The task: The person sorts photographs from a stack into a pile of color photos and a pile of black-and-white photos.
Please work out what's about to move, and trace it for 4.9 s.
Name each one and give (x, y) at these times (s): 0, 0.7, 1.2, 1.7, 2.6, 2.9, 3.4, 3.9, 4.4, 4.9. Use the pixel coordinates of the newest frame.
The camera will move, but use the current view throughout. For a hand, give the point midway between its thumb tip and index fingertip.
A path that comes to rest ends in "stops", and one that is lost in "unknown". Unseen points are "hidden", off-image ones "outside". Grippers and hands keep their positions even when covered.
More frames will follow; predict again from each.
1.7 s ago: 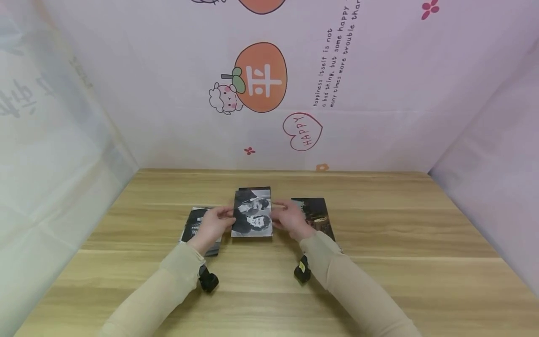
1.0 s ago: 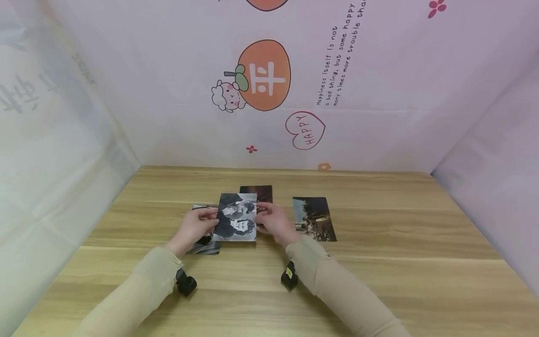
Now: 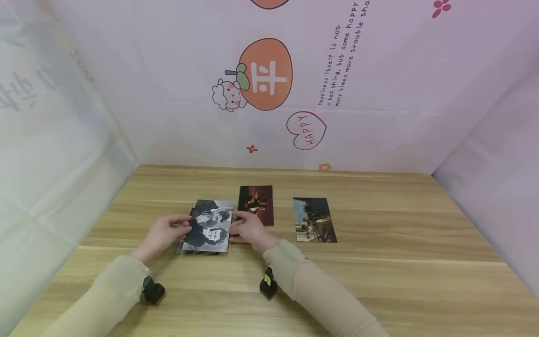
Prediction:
left hand: (197, 224) (190, 227) (190, 229) (189, 229) (211, 220) (221, 219) (233, 217) (247, 217) (252, 212) (247, 206)
right hand: (235, 221) (231, 225) (231, 228) (230, 228) (248, 221) (253, 222) (260, 221) (266, 218) (276, 208) (280, 202)

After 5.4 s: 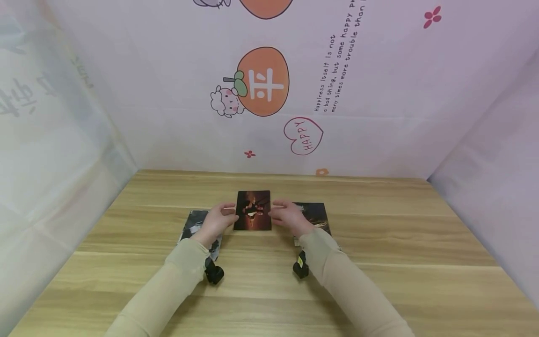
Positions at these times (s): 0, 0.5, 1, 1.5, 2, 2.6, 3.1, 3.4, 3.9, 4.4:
dark red guitarist photo: (253, 210) (254, 210) (253, 210) (253, 210) (253, 211) (252, 215) (255, 219) (264, 221) (280, 222) (295, 221)
left hand: (241, 210) (241, 209) (241, 210) (242, 210) (240, 211) (239, 213) (243, 218) (251, 220) (266, 222) (282, 222)
right hand: (277, 207) (276, 208) (275, 207) (277, 208) (278, 207) (278, 208) (281, 211) (289, 213) (305, 215) (321, 216)

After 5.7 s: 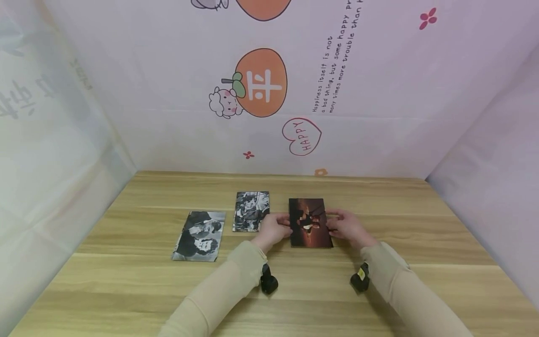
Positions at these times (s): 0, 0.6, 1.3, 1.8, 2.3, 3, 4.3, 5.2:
left hand: (296, 223) (296, 224) (297, 224) (299, 224) (301, 224) (292, 222) (253, 208) (242, 208)
right hand: (332, 217) (331, 220) (332, 221) (332, 218) (334, 213) (316, 215) (283, 201) (276, 204)

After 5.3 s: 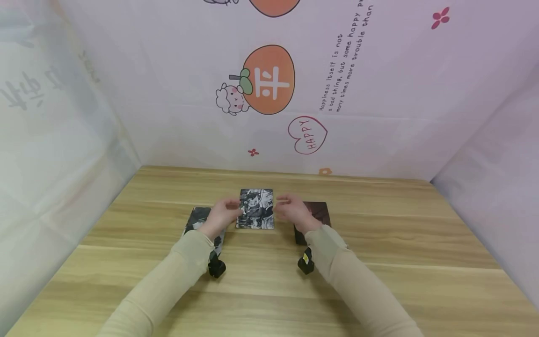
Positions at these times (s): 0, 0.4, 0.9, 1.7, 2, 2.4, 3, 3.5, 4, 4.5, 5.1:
black-and-white manga picture: (256, 208) (255, 209) (256, 208) (256, 209) (256, 208) (256, 206) (257, 209) (252, 213) (245, 216) (227, 220) (211, 224)
left hand: (247, 206) (247, 207) (247, 208) (248, 207) (247, 207) (247, 206) (245, 206) (239, 210) (230, 212) (215, 215) (199, 222)
right hand: (280, 204) (278, 206) (278, 206) (278, 205) (278, 205) (279, 204) (281, 205) (276, 209) (268, 213) (252, 217) (236, 222)

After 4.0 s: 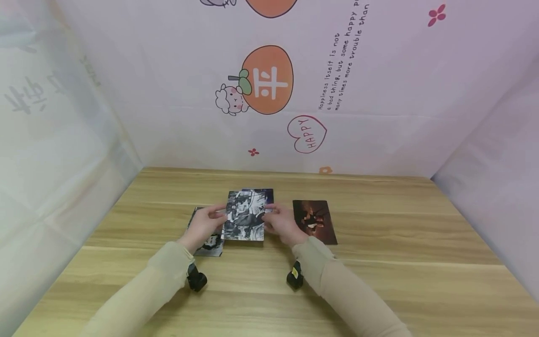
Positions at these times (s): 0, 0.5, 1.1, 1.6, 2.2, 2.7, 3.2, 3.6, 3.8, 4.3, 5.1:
black-and-white manga picture: (246, 215) (228, 219) (212, 223) (206, 226) stops
left hand: (231, 211) (216, 215) (200, 221) (196, 224) (195, 227) (194, 227) (196, 224) (210, 220) (221, 219) (239, 216) (253, 211)
right hand: (268, 212) (253, 216) (237, 221) (233, 223) (232, 227) (233, 226) (236, 225) (246, 223) (254, 221) (266, 217) (278, 208)

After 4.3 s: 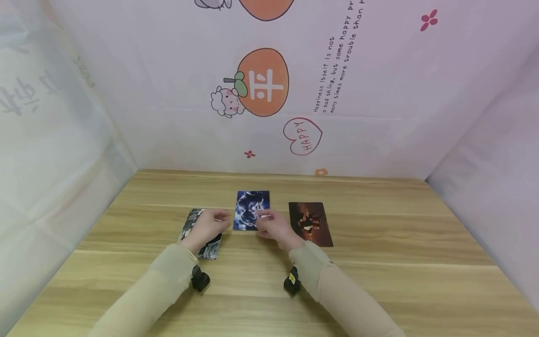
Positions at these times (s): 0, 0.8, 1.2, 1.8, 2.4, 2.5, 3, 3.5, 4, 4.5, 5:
blue anime picture: (252, 210) (252, 210) (252, 210) (253, 210) (253, 209) (254, 209) (253, 210) (252, 208) (254, 210) (251, 218) (259, 223)
left hand: (235, 218) (249, 213) (250, 211) (248, 208) (247, 209) (247, 209) (247, 209) (245, 207) (242, 207) (238, 215) (247, 221)
right hand: (262, 219) (274, 210) (275, 209) (272, 210) (273, 209) (273, 209) (274, 209) (275, 208) (277, 206) (274, 213) (283, 218)

